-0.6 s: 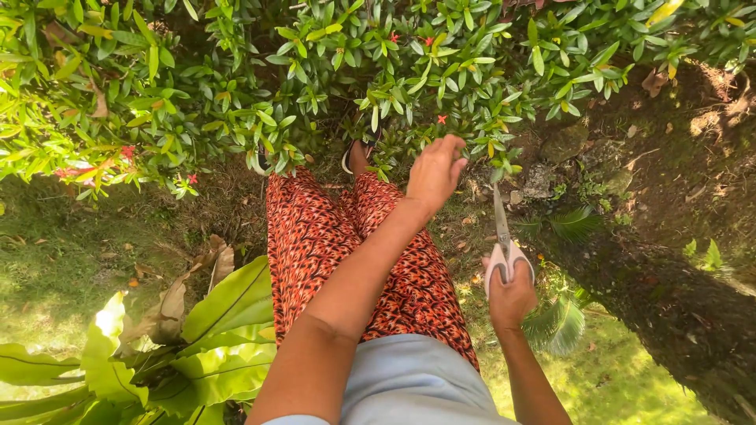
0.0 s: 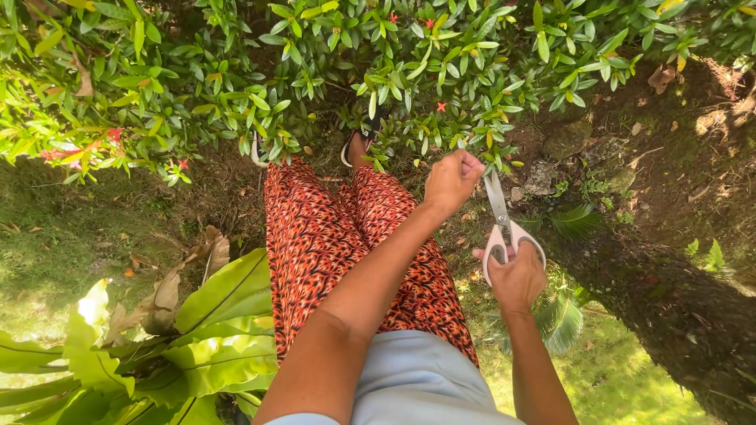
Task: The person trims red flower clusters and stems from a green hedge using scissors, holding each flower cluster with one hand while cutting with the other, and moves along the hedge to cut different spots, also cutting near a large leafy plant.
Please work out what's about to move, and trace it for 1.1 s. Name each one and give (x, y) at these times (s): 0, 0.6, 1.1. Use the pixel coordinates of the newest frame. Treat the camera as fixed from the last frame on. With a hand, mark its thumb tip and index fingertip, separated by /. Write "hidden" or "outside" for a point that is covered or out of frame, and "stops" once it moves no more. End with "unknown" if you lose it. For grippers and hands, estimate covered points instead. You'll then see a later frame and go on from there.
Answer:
pink-handled scissors: (504, 226) (514, 196) (504, 198)
left hand: (481, 170)/(475, 169) (486, 163)/(479, 161) (483, 150)/(473, 152)
right hand: (474, 250)/(512, 251) (477, 219)/(522, 220) (491, 218)/(511, 223)

